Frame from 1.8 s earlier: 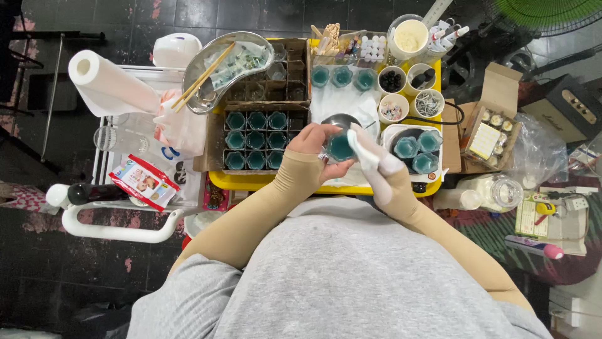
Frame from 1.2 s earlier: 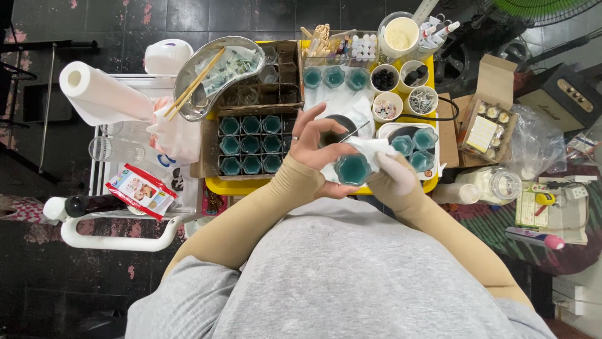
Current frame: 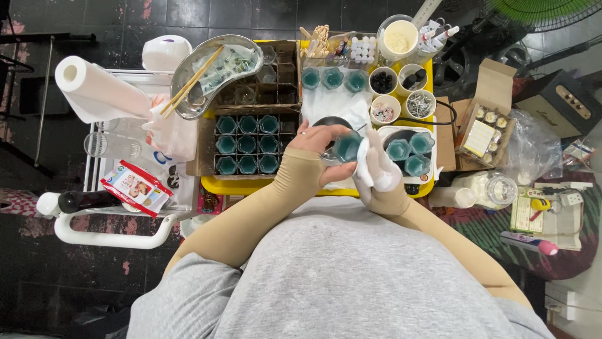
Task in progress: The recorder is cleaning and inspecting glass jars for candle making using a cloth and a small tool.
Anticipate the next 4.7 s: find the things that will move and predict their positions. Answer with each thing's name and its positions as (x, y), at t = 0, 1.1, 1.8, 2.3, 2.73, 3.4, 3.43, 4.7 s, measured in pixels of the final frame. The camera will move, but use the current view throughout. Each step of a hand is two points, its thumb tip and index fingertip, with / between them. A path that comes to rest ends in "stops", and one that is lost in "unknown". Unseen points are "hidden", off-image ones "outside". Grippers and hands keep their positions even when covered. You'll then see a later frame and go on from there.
glass jar of teal wax: (346, 147) (346, 144) (341, 161) (348, 183) (351, 186) (348, 182) (348, 182) (346, 162)
white wiping cloth: (364, 165) (366, 162) (369, 145) (363, 155) stops
left hand: (354, 168)/(345, 134) (351, 162)/(343, 128) (347, 183)/(337, 147) (345, 205)/(351, 170) (345, 210)/(355, 176) (345, 207)/(351, 173) (344, 206)/(350, 173) (349, 183)/(347, 149)
right hand: (359, 169)/(368, 149) (360, 156)/(342, 163) (368, 155)/(353, 143) (364, 174)/(347, 145) (370, 146)/(354, 141) (366, 153)/(357, 139) (367, 151)/(358, 140) (365, 170)/(366, 128)

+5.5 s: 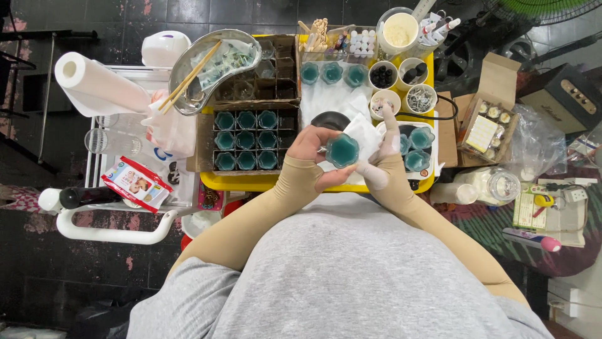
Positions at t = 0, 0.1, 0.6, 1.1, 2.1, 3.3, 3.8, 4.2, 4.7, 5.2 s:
glass jar of teal wax: (342, 151) (341, 150) (337, 148) (331, 149) (345, 162) (341, 157) (333, 118) (343, 85) (330, 84) (324, 90)
white wiping cloth: (364, 137) (363, 137) (356, 132) (352, 132) (360, 147) (365, 149) (394, 164) (454, 166) (462, 171) (437, 154)
left hand: (352, 170)/(338, 136) (350, 169)/(336, 136) (347, 165)/(332, 135) (341, 164)/(327, 135) (352, 178)/(345, 146) (343, 175)/(338, 144) (340, 138)/(327, 107) (343, 104)/(341, 79) (330, 102)/(322, 82) (277, 130)/(269, 117)
right hand: (357, 164)/(387, 105) (360, 159)/(381, 107) (351, 166)/(369, 119) (353, 177)/(368, 115) (348, 167)/(346, 149) (357, 175)/(356, 161) (397, 172)/(386, 164) (459, 174)/(455, 156) (468, 180)/(467, 163) (440, 163)/(434, 152)

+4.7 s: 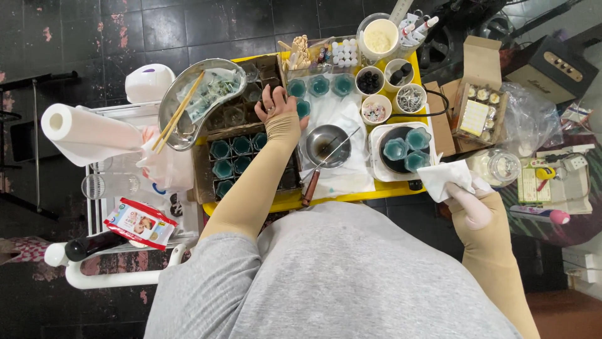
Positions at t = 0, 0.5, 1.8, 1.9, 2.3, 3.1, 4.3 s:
glass jar of teal wax: (301, 108) (295, 121) stops
glass jar of teal wax: (261, 140) (261, 140) (256, 141) (264, 144) (318, 169) (322, 158) (323, 154)
white wiping cloth: (444, 178) (416, 164) (403, 167) (398, 165) (349, 161) (357, 176) (362, 159)
left hand: (307, 121)/(295, 104) (258, 159)/(247, 147) (266, 151)/(246, 141) (272, 156)/(255, 142) (322, 191)/(312, 155) (330, 175)/(314, 142) (333, 171)/(312, 137)
right hand: (452, 187)/(448, 170) (421, 173)/(413, 163) (411, 173)/(401, 159) (407, 171)/(395, 146) (351, 170)/(333, 161) (357, 182)/(344, 163) (367, 173)/(356, 164)

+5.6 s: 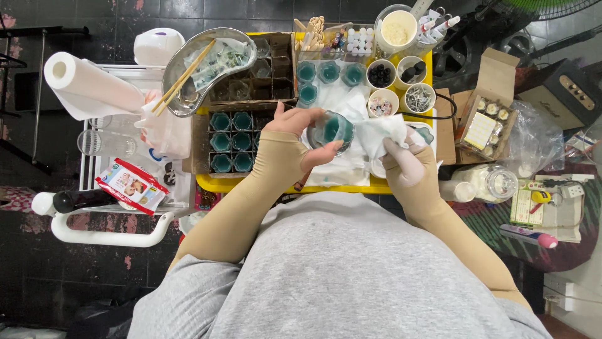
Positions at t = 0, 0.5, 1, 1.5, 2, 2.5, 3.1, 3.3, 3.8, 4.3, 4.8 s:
glass jar of teal wax: (332, 130) (331, 132) (336, 133) (332, 144) (352, 168) (338, 154) (336, 140) (343, 158) (362, 148) (359, 135) (344, 141)
white wiping cloth: (381, 135) (379, 149) (373, 144) (372, 136) (358, 146) (388, 138) (369, 169) (384, 145) (387, 136) (389, 140) (375, 140)
left hand: (337, 150)/(323, 117) (336, 152)/(322, 120) (343, 152)/(329, 118) (337, 162)/(327, 130) (351, 180)/(350, 150) (344, 171)/(330, 138) (338, 160)/(328, 125) (344, 176)/(339, 143) (357, 171)/(339, 115) (366, 165)/(325, 105) (347, 157)/(320, 103)
right hand: (385, 147)/(378, 137) (389, 153)/(385, 140) (369, 166)/(372, 151) (381, 149)/(372, 139) (351, 171)/(354, 165) (388, 151)/(379, 138) (378, 176)/(364, 169) (393, 151)/(383, 136) (380, 151)/(368, 135) (371, 152)/(381, 134) (387, 147)/(371, 134)

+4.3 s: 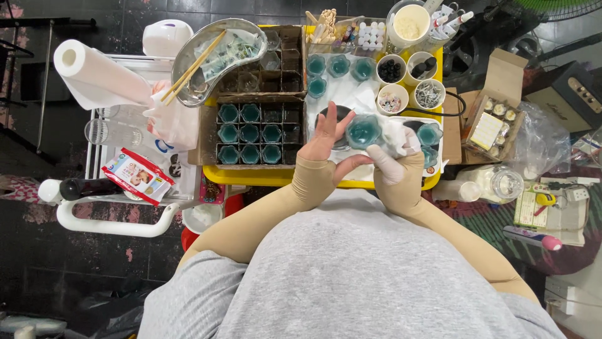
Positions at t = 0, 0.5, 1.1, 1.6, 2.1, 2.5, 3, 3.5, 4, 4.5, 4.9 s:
glass jar of teal wax: (363, 131) (348, 136) (349, 147) (347, 147) (344, 99) (349, 77) (345, 85) stops
white wiping cloth: (393, 137) (379, 137) (378, 138) (385, 142) (435, 151) (453, 161) (447, 162) (422, 155) (397, 159) (416, 164) (420, 167)
left hand: (369, 162)/(329, 100) (349, 154)/(325, 98) (351, 168)/(326, 106) (349, 167)/(330, 102) (344, 119)/(346, 62) (342, 94)/(350, 52) (337, 100)/(352, 63) (291, 132)/(282, 109) (281, 151)/(262, 133) (277, 149)/(258, 138) (279, 151)/(257, 139)
right hand: (374, 150)/(385, 131) (390, 144)/(375, 131) (386, 139)/(371, 140) (402, 133)/(382, 130) (443, 151)/(429, 136) (465, 161)/(451, 143) (455, 162)/(436, 153) (424, 156)/(414, 143) (400, 160)/(387, 151) (429, 159)/(407, 151) (421, 171)/(412, 159)

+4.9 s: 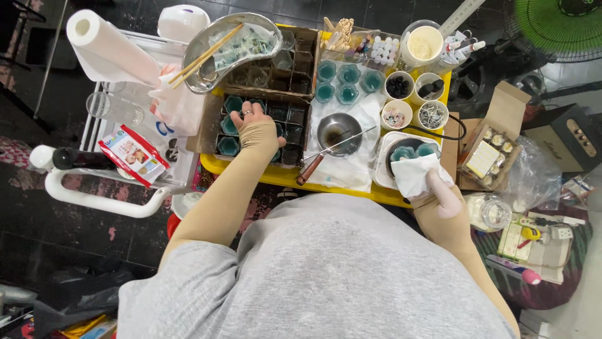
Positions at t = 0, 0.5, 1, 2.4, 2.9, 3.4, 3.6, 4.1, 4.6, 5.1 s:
glass jar of teal wax: (278, 131) (309, 133) (370, 142) (292, 116) (285, 126) (294, 126) stops
white wiping cloth: (417, 175) (402, 172) (389, 157) (385, 153) (390, 155) (393, 154) (398, 156) (411, 167) (394, 172) (380, 181)
left hand: (280, 145)/(260, 131) (299, 147)/(292, 119) (355, 159)/(361, 121) (292, 130)/(289, 106) (287, 141)/(277, 120) (302, 137)/(290, 104) (302, 123)/(309, 93) (301, 90)/(348, 87) (317, 104)/(355, 95) (317, 130)/(346, 95)
right hand: (417, 179)/(410, 167) (410, 176)/(398, 167) (376, 173)/(370, 160) (381, 170)/(377, 160) (383, 174)/(386, 162) (387, 171)/(385, 160) (406, 163)/(397, 147) (412, 182)/(406, 170) (396, 179)/(386, 171) (380, 185)/(387, 167)

